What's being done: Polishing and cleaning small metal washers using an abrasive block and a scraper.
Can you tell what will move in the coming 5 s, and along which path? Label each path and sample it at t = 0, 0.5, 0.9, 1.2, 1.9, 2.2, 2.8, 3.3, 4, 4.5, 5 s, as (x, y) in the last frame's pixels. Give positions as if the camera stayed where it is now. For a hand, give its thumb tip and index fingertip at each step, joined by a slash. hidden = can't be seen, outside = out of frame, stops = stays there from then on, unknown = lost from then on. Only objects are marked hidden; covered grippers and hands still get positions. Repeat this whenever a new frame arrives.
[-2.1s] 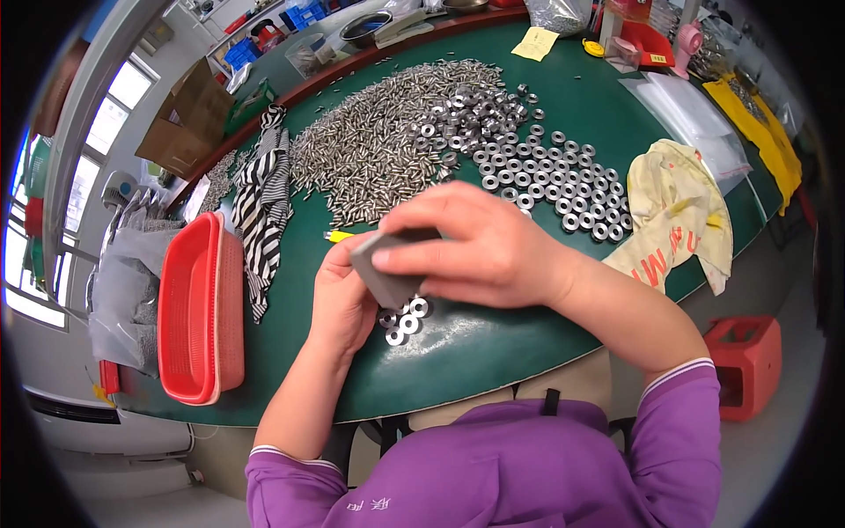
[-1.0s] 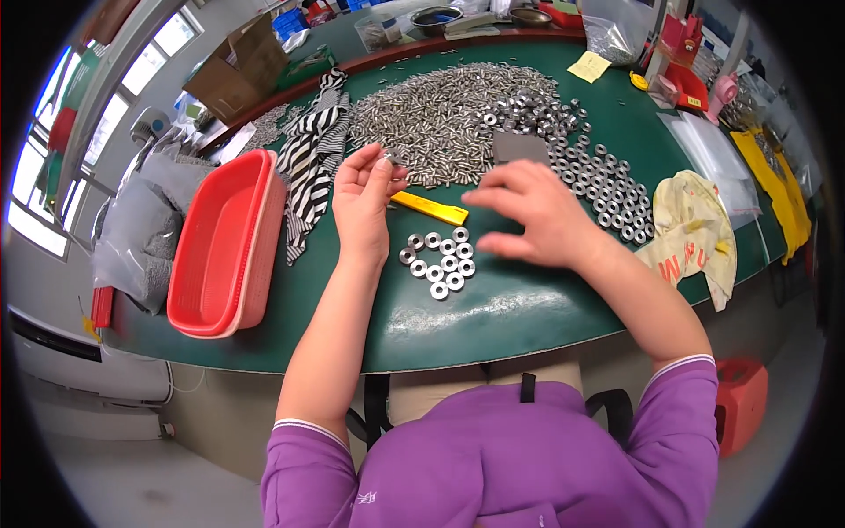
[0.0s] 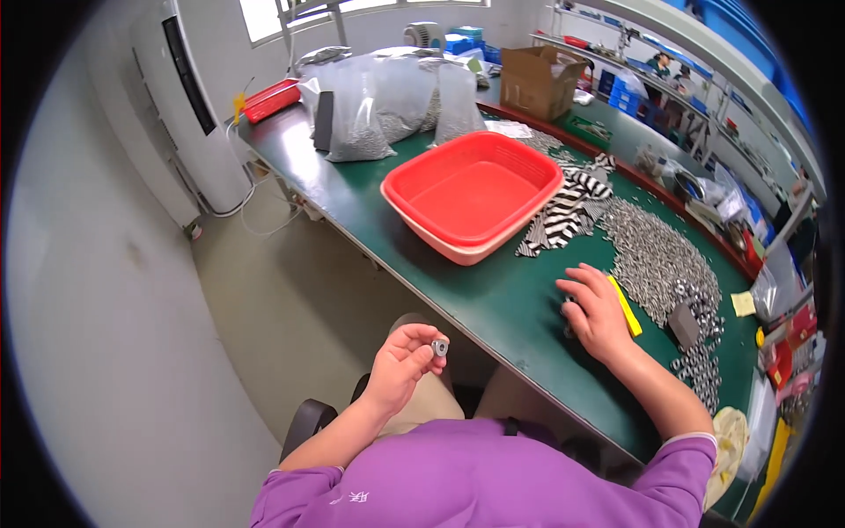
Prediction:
metal washer: (440, 348) (354, 316) (292, 237) (228, 277) (170, 197) (199, 135) (214, 127) (206, 148) (224, 90) (243, 90) (320, 108)
leopard-print rag: hidden hidden hidden hidden hidden hidden (261, 58) (299, 92) (246, 70) (219, 160) (333, 286)
left hand: (426, 347)/(431, 331) (343, 318)/(345, 307) (281, 241)/(284, 232) (219, 279)/(221, 272) (163, 199)/(165, 198) (193, 134)/(197, 133) (210, 126)/(213, 127) (203, 146)/(206, 149) (223, 88)/(232, 86) (241, 82)/(256, 85) (319, 95)/(339, 104)
right hand: (568, 307)/(567, 285) (421, 197)/(392, 183) (332, 211)/(313, 206) (304, 240)/(291, 239) (251, 188)/(246, 191) (244, 147)/(240, 147) (263, 62)/(264, 59) (299, 101)/(305, 101) (253, 70)/(260, 69) (226, 164)/(236, 163) (318, 303)/(356, 331)

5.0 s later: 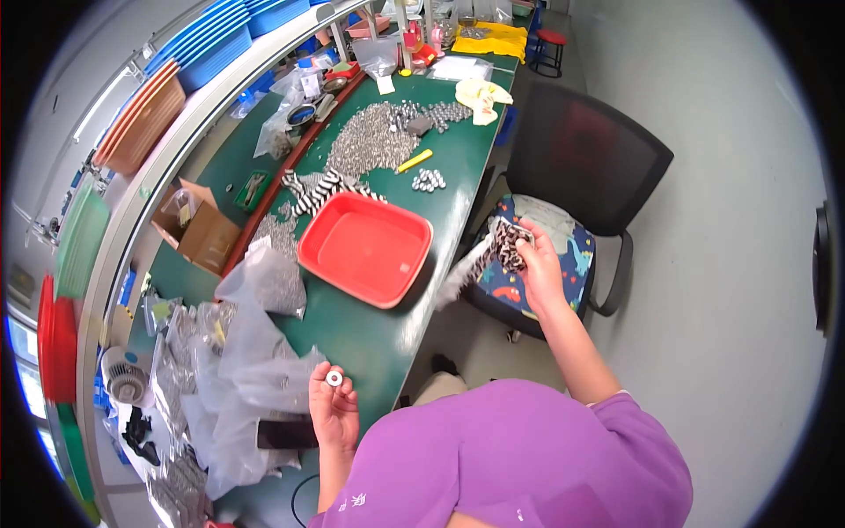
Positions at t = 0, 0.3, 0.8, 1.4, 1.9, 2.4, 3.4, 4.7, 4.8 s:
metal washer: (334, 379) (314, 331) (325, 334) (409, 289) (465, 224) (440, 173) (432, 157) (410, 164) (408, 166)
leopard-print rag: (504, 247) (491, 147) (459, 141) (438, 148) (444, 162) (489, 148) (457, 73) (450, 85) (450, 85)
yellow utility knife: (415, 161) (415, 161) (415, 161) (415, 161) (415, 161) (415, 161) (415, 161) (409, 142) (405, 139)
left hand: (321, 383)/(322, 363) (303, 336)/(302, 321) (321, 336)/(314, 329) (407, 290)/(382, 287) (467, 226)/(447, 220) (439, 177)/(430, 173) (435, 157)/(413, 151) (409, 166)/(403, 162) (405, 169)/(401, 164)
right hand: (518, 241)/(518, 222) (498, 136)/(499, 125) (463, 147)/(462, 143) (451, 153)/(439, 151) (448, 163)/(442, 170) (495, 146)/(495, 152) (454, 63)/(448, 57) (421, 135)/(410, 133) (419, 130)/(409, 132)

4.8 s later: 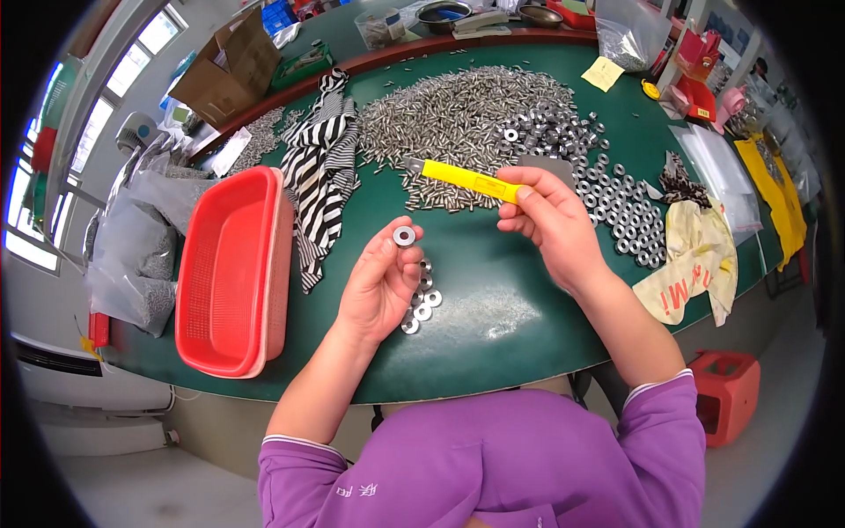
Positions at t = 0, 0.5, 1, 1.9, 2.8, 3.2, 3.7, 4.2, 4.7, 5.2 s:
metal washer: (404, 236) (399, 236) (391, 234) (394, 238) (395, 236) (393, 235) stops
yellow utility knife: (471, 181) (473, 198) (483, 236) (461, 238) (452, 239) (452, 238) (454, 244) (454, 232) (444, 243) (460, 240)
left hand: (385, 238)/(403, 218) (378, 235)/(399, 215) (376, 239)/(388, 217) (377, 239)/(395, 222) (375, 233)/(398, 222) (375, 234)/(396, 218) (380, 234)/(394, 216) (365, 228)/(386, 216) stops
right hand: (520, 191)/(499, 174) (501, 211)/(480, 197) (507, 242)/(500, 224) (489, 252)/(482, 230) (485, 260)/(462, 232) (486, 259)/(466, 231) (482, 261)/(464, 232) (487, 254)/(469, 224) (485, 262)/(462, 236) (484, 260)/(465, 227)

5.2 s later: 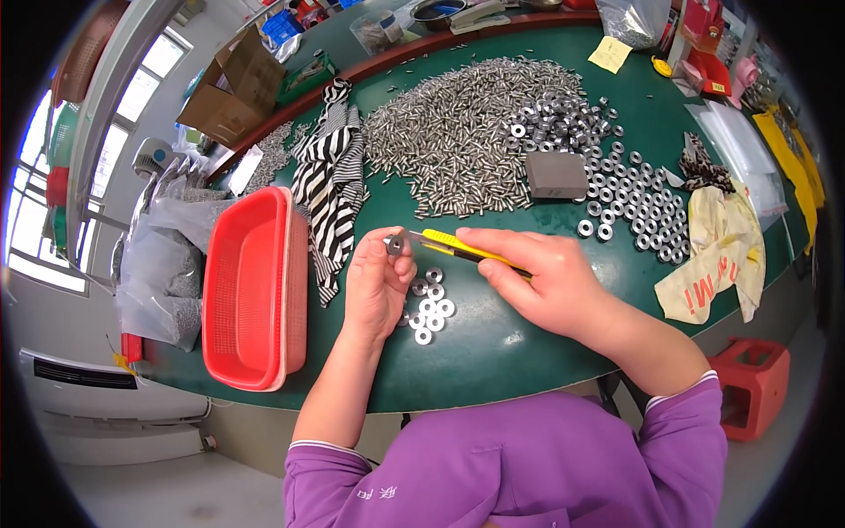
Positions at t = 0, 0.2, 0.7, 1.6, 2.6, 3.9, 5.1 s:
metal washer: (393, 246) (390, 244) (394, 250) (398, 252) (398, 252) (390, 247) (509, 329)
yellow utility knife: (465, 248) (454, 240) (448, 260) (451, 257) (439, 254) (477, 197) (741, 279)
left hand: (371, 241)/(397, 232) (365, 240)/(394, 234) (366, 240)/(393, 243) (372, 235)/(394, 248) (379, 245)/(399, 238) (370, 240)/(396, 233) (505, 336)/(507, 321)
right hand: (490, 268)/(468, 235) (490, 263)/(468, 231) (487, 277)/(462, 251) (487, 277)/(457, 261) (488, 276)/(461, 254) (494, 207)/(483, 229) (739, 261)/(734, 253)

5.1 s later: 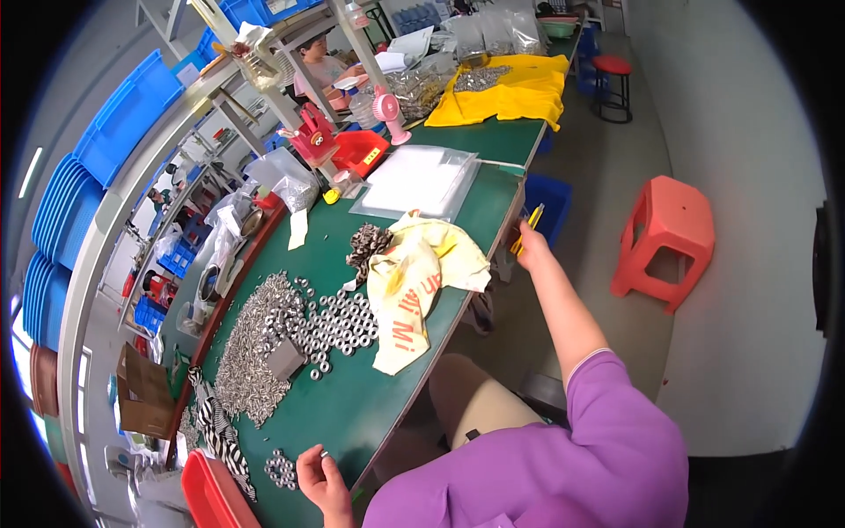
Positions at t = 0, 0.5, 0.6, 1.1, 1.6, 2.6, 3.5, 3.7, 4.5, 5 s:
yellow utility knife: (527, 230) (544, 229) (555, 232) (569, 194) (527, 230) (527, 230) (527, 230) (527, 230) (527, 230) hidden
white utility knife: hidden hidden hidden hidden hidden hidden hidden hidden (616, 196) (543, 170)
white drawer: (510, 232) (522, 215) (528, 217) (535, 219) (535, 219) (535, 219) (535, 219) (535, 219) (535, 219) (515, 225)
right hand: (520, 218)/(510, 220) (536, 218)/(527, 219) (547, 221)/(538, 221) (565, 202)/(574, 200) (524, 207)/(523, 205) (524, 216)/(522, 209) (531, 197)/(527, 193) (532, 197)/(529, 192) (620, 220)/(613, 218) (545, 196)/(534, 196)

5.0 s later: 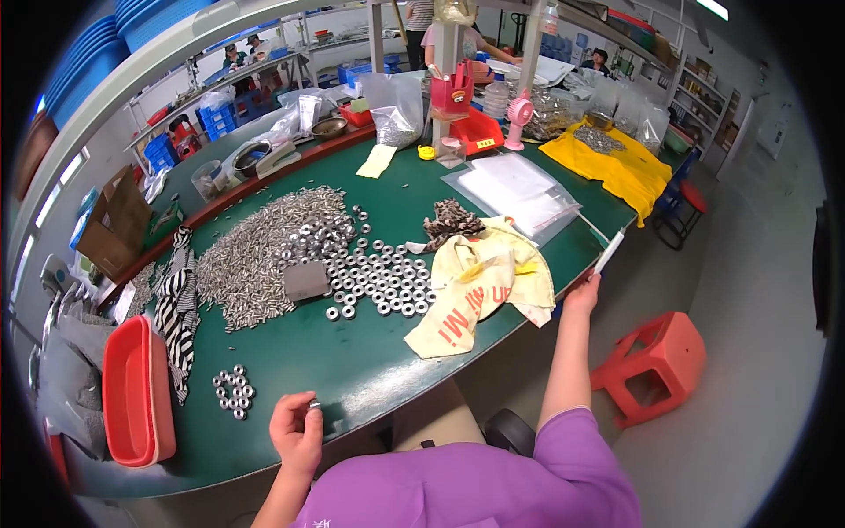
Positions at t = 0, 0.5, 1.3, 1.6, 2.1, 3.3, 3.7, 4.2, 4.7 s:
metal washer: (314, 405) (262, 363) (220, 326) (225, 328) (231, 332) (231, 351) (229, 351) (230, 346) (228, 344)
white utility knife: (609, 252) (614, 232) (268, 286) (276, 302) (278, 316) (261, 341) (260, 342) (254, 347) (246, 342)
left hand: (316, 410)/(311, 396) (252, 364)/(258, 350) (210, 326)/(218, 317) (215, 328)/(223, 318) (223, 333)/(230, 322) (218, 347)/(234, 342) (217, 347)/(233, 344) (223, 346)/(232, 336) (223, 347)/(229, 332)
right hand: (597, 273)/(588, 268) (606, 253)/(599, 221) (278, 299)/(277, 297) (279, 311)/(284, 313) (273, 324)/(302, 331) (277, 346)/(267, 331) (283, 351)/(250, 343) (270, 355)/(251, 340) (279, 357)/(255, 340)

